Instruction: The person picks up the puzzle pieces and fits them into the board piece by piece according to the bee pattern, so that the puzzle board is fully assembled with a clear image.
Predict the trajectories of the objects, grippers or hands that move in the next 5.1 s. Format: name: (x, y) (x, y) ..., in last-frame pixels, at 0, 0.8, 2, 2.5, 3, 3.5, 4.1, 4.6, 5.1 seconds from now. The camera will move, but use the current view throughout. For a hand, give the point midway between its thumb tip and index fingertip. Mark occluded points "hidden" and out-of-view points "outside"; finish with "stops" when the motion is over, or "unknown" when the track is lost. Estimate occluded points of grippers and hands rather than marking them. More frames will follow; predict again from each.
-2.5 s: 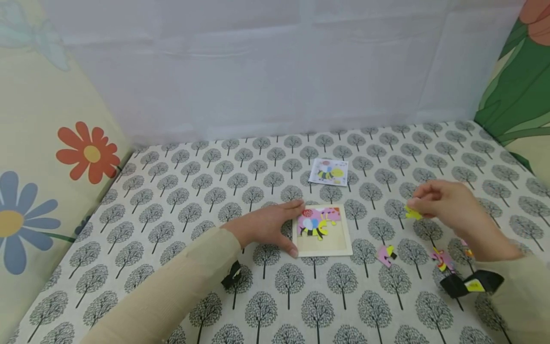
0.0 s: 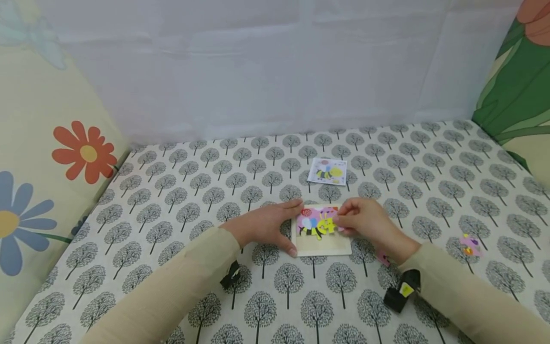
right hand: (317, 219) (314, 219) (312, 221) (312, 222) (311, 222) (311, 220) (325, 213) (339, 221) (352, 235)

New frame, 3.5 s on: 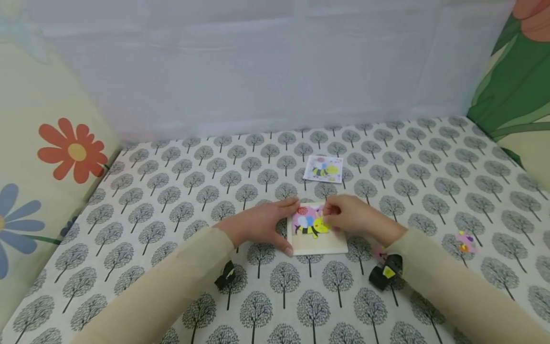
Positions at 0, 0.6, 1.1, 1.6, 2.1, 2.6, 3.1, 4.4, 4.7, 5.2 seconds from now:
right hand: (308, 219) (322, 212) (336, 220) (348, 234) (353, 245) (354, 251) (356, 253) (349, 246) (353, 242) (345, 237)

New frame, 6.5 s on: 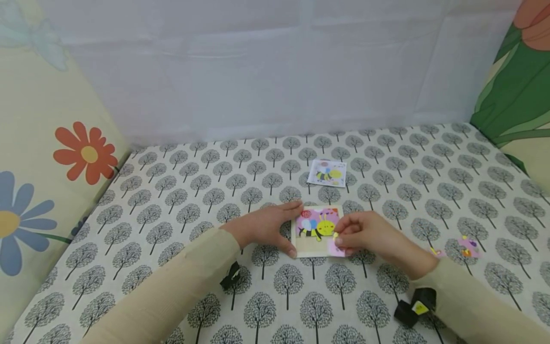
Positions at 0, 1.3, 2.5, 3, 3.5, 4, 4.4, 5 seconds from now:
pink bee-tail corner puzzle piece: (336, 246) (309, 241) (304, 240) stops
right hand: (317, 237) (292, 234) (284, 239) (285, 243) stops

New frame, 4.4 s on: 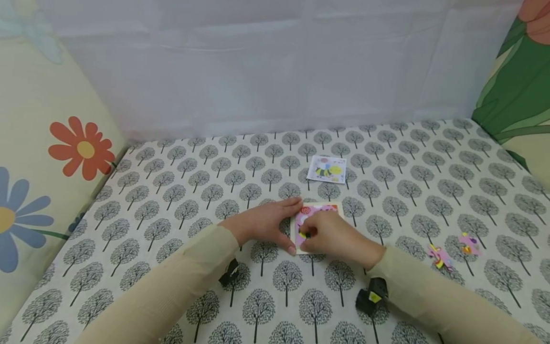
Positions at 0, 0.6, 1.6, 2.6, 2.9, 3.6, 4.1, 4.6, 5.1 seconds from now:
right hand: (284, 244) (284, 243) (282, 237) (298, 222) (307, 221) (334, 219) (351, 219) (370, 226) (388, 234)

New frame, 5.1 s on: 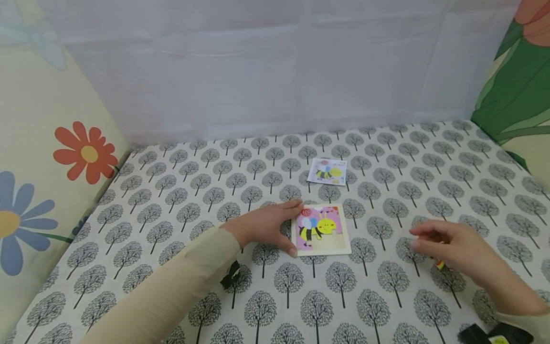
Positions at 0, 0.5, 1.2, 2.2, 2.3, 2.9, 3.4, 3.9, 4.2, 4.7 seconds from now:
pink puzzle piece with striped bee belly: (441, 264) (441, 264) (440, 255) (439, 256) (441, 259) (441, 257) (430, 251) (407, 237) (395, 231) (371, 226)
right hand: (389, 235) (403, 244) (408, 252) (411, 253) (411, 250) (418, 242) (416, 238) (397, 233) (386, 229) (363, 226)

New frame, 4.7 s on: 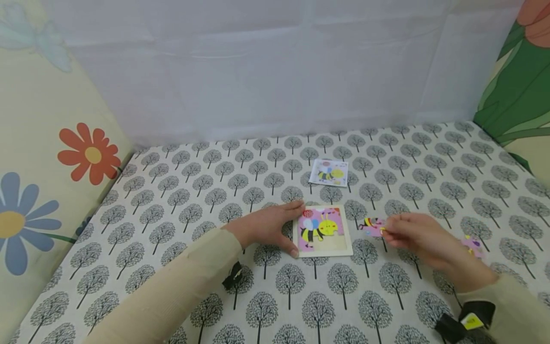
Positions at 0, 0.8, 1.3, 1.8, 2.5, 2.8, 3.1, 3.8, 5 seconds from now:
pink puzzle piece with striped bee belly: (372, 227) (342, 234) (328, 238) (323, 239) (321, 241) stops
right hand: (364, 227) (337, 231) (320, 234) (315, 235) (310, 237) (308, 240) (307, 240) (307, 242) (299, 241)

